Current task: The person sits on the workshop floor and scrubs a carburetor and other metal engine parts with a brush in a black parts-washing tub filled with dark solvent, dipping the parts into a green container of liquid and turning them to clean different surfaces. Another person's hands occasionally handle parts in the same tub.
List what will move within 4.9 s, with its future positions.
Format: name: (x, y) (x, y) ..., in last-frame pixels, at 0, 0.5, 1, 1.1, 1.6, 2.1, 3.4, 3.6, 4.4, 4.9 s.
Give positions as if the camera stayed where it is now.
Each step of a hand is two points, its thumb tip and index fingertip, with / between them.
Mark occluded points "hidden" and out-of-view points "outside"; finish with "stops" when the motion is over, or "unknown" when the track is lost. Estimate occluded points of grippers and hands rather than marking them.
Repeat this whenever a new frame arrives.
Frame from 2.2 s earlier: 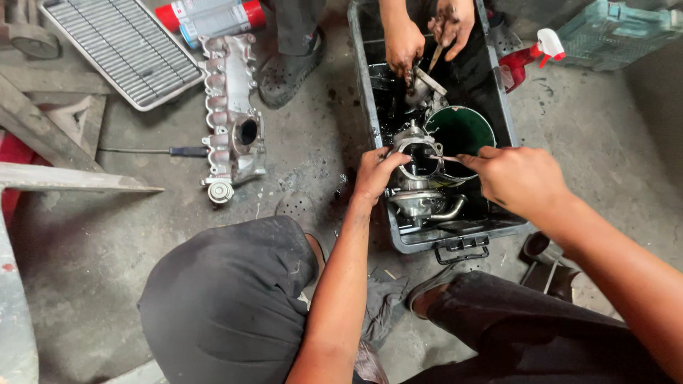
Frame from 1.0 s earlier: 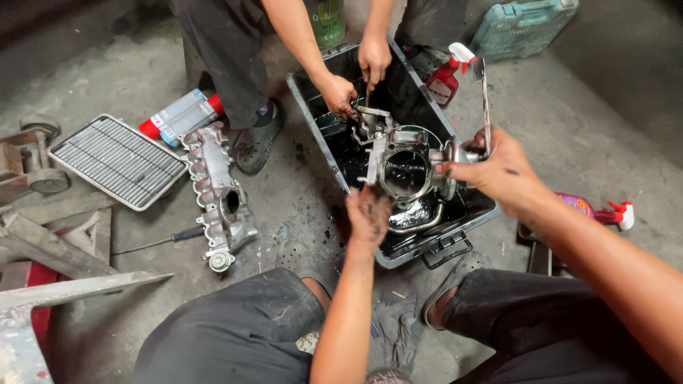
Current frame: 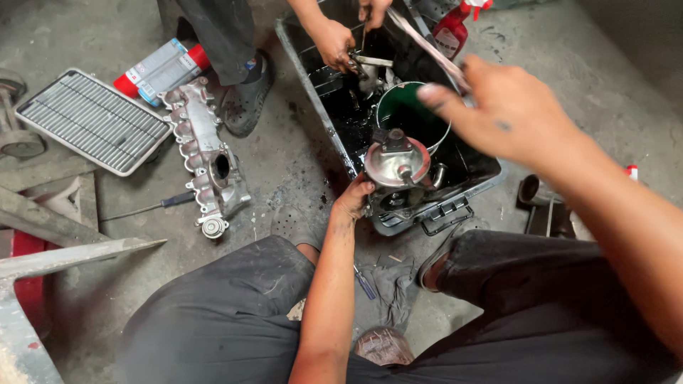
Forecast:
metal carburetor with round cap: (397, 173) (356, 162) (381, 142) (380, 137) (355, 139) (356, 143) (367, 143) stops
pink toothbrush: (429, 49) (425, 87) (423, 111) (433, 120) (378, 167) (371, 161) (383, 154) (385, 157) (372, 160) (387, 155)
left hand: (373, 184)/(386, 159) (329, 172)/(352, 157) (368, 156)/(369, 143) (371, 150)/(374, 140) (338, 150)/(347, 142) (339, 149)/(351, 147) (353, 148)/(359, 149) (352, 148)/(358, 148) (356, 151)/(360, 150) (354, 145)/(362, 150)
right hand: (432, 113)/(469, 102) (397, 121)/(401, 118) (437, 123)/(434, 115) (459, 133)/(458, 123) (408, 188)/(390, 164) (394, 177)/(377, 161) (407, 185)/(388, 151) (413, 185)/(395, 156) (395, 174)/(379, 153) (412, 190)/(395, 153)

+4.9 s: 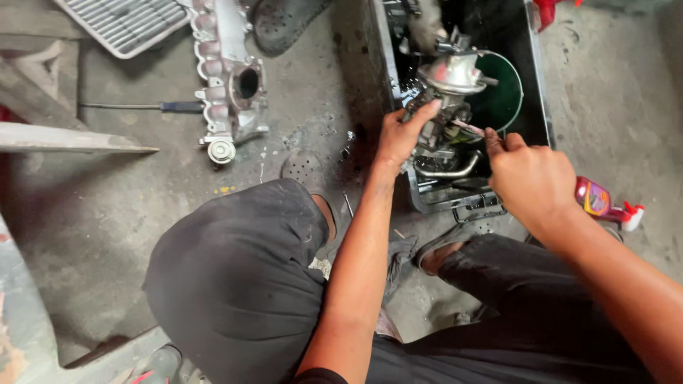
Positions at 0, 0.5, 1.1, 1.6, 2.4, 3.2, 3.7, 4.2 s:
left hand: (435, 105)/(435, 114) (437, 104)/(435, 112) (438, 103)/(439, 106) (440, 102)/(437, 103) (440, 107)/(441, 116) (442, 110)/(443, 115) (437, 109)/(438, 111) (446, 114)/(447, 113)
right hand: (489, 175)/(483, 130) (482, 150)/(477, 128) (486, 153)/(478, 123) (473, 157)/(473, 138) (498, 165)/(482, 138) (508, 161)/(490, 138) (494, 159)/(478, 128) (486, 175)/(473, 136)

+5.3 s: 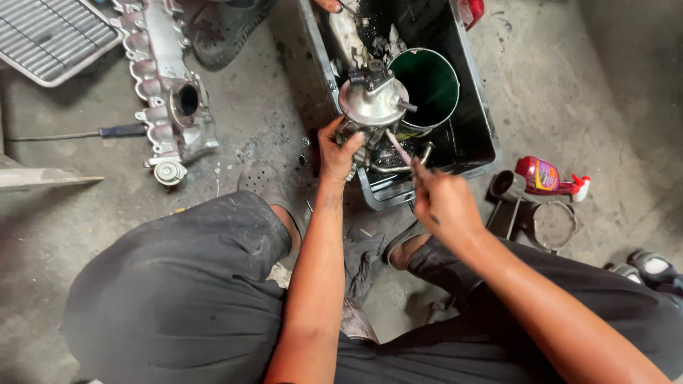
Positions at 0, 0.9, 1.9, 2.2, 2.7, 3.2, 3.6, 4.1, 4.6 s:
metal carburetor with round cap: (375, 115) (361, 108) (357, 112) (358, 110) (377, 110) (374, 115) (367, 110) (374, 112) (383, 114)
pink toothbrush: (402, 153) (391, 155) (391, 145) (392, 142) (416, 147) (425, 158) (421, 149) (400, 151) (419, 156)
left hand: (361, 133)/(360, 119) (349, 126)/(351, 114) (347, 128)/(350, 115) (345, 128)/(349, 119) (355, 130)/(358, 111) (358, 129)/(363, 114) (345, 130)/(346, 101) (355, 129)/(363, 118) (361, 132)/(368, 121)
right hand: (423, 193)/(414, 164) (408, 186)/(401, 166) (409, 175)/(401, 153) (415, 179)/(405, 156) (457, 163)/(429, 144) (461, 181)/(433, 158) (447, 168)/(427, 151) (432, 170)/(414, 152) (445, 177)/(425, 155)

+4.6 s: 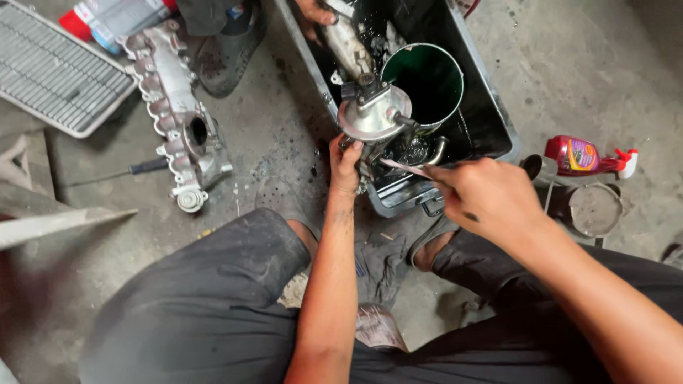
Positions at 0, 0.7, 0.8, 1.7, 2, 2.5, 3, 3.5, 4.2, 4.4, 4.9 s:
metal carburetor with round cap: (377, 126) (375, 128) (369, 129) (362, 126) (371, 130) (362, 122) (366, 126) (378, 133) (374, 130) (378, 129) (363, 138)
pink toothbrush: (410, 169) (409, 169) (393, 165) (440, 90) (442, 90) (446, 91) (399, 155) (427, 155) (408, 169) (413, 169) (415, 91)
left hand: (357, 147)/(364, 133) (354, 145)/(361, 131) (350, 145)/(355, 130) (340, 142)/(347, 122) (351, 149)/(347, 123) (343, 140)/(346, 129) (352, 142)/(361, 137) (361, 152)/(365, 145) (358, 152)/(365, 139) (363, 151)/(367, 143) (346, 157)/(330, 126)
right hand: (439, 188)/(416, 166) (437, 188)/(413, 169) (422, 184)/(397, 159) (457, 102)/(444, 92) (405, 92)/(405, 81) (479, 105)/(460, 96) (438, 177)/(417, 155) (465, 186)/(444, 158) (445, 193)/(427, 170) (458, 190)/(435, 172) (427, 96)/(432, 92)

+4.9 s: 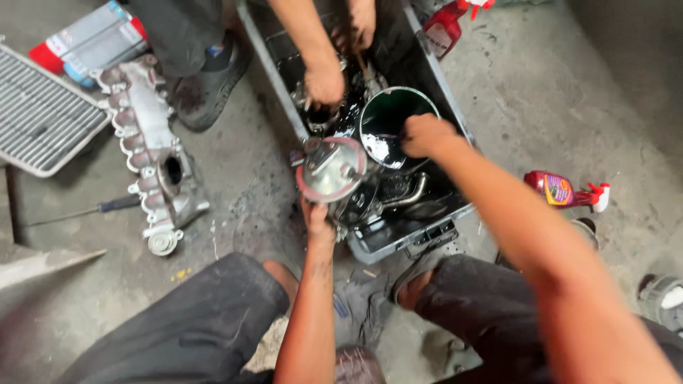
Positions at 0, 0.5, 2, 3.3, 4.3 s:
metal carburetor with round cap: (341, 183) (351, 187) (360, 184) (353, 183) (350, 181)
pink toothbrush: (393, 137) hidden (388, 223) (369, 223) (370, 220)
left hand: (324, 204)/(309, 170) (335, 210)/(337, 188) (340, 205)/(345, 197) (336, 202)/(341, 194) (333, 200)/(341, 192)
right hand: (404, 142)/(410, 137) (385, 153)/(388, 140) (423, 248)/(407, 226) (384, 253)/(382, 238) (389, 255)/(388, 244)

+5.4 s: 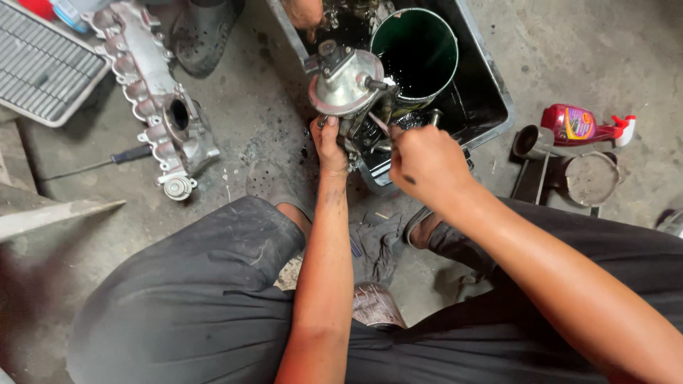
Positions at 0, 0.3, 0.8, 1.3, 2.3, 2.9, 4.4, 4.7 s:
pink toothbrush: (382, 125) (384, 123) (387, 134) (396, 134) (382, 140) (385, 134) (381, 138) (398, 135)
left hand: (332, 117)/(344, 108) (330, 116)/(340, 108) (342, 119)/(348, 120) (338, 121)/(347, 116) (317, 115)/(327, 92) (319, 111)/(325, 94) (325, 110)/(334, 91) (333, 115)/(340, 102)
right hand: (407, 159)/(404, 147) (408, 158)/(411, 150) (411, 161)/(406, 151) (418, 164)/(411, 145) (407, 176)/(401, 137) (412, 175)/(406, 149) (425, 169)/(399, 135) (437, 169)/(410, 132)

